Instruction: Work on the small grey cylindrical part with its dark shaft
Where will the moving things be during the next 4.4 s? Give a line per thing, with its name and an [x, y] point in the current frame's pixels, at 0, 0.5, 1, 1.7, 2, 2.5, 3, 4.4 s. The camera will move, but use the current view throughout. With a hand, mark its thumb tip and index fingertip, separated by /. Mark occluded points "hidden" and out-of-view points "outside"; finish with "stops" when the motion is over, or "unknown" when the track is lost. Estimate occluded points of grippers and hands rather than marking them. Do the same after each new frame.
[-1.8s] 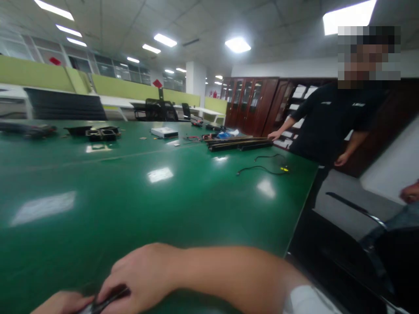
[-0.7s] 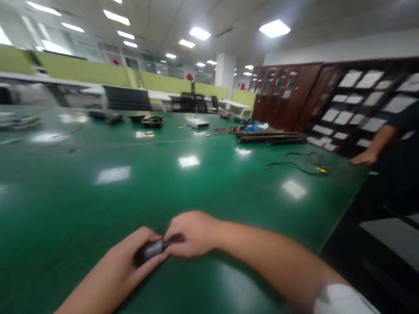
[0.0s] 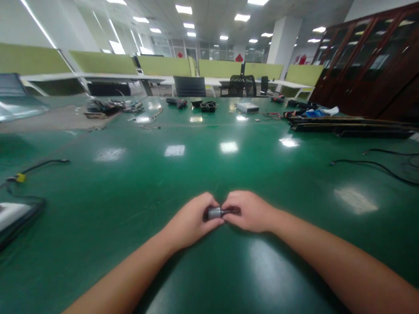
small dark coil spring: [232, 210] [245, 209] [250, 207] [232, 212] [232, 212] [240, 210] [249, 207] [233, 213]
right hand: [227, 219]/[225, 215] [241, 216]/[239, 215] [246, 215]/[245, 213] [226, 220]/[224, 217] [228, 219]/[225, 216] [234, 217]/[232, 216] [246, 215]/[243, 214] [228, 220]/[226, 218]

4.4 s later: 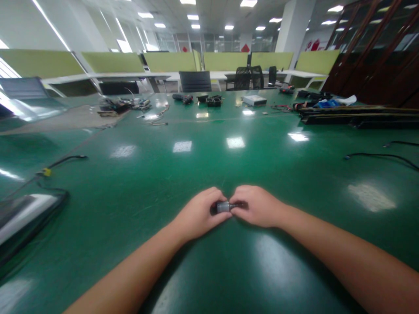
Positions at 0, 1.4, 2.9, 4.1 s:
small dark coil spring: [239, 205] [254, 201] [248, 202] [247, 203]
right hand: [233, 211]/[232, 210] [250, 209]/[248, 208] [244, 209]/[241, 208] [241, 210]/[239, 208]

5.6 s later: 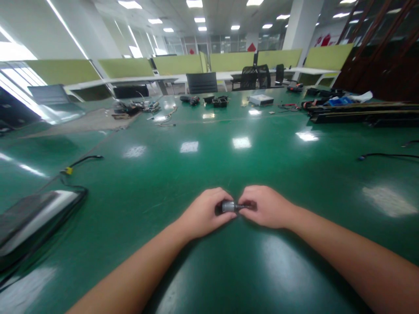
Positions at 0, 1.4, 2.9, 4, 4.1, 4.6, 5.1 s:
small dark coil spring: [247, 205] [256, 202] [254, 204] [261, 201] [260, 201] [246, 205] [246, 204]
right hand: [242, 211]/[241, 210] [249, 211]/[247, 209] [250, 211]/[246, 211] [256, 208]/[256, 207] [255, 209]/[255, 208] [242, 211]/[239, 209] [239, 210]/[235, 209]

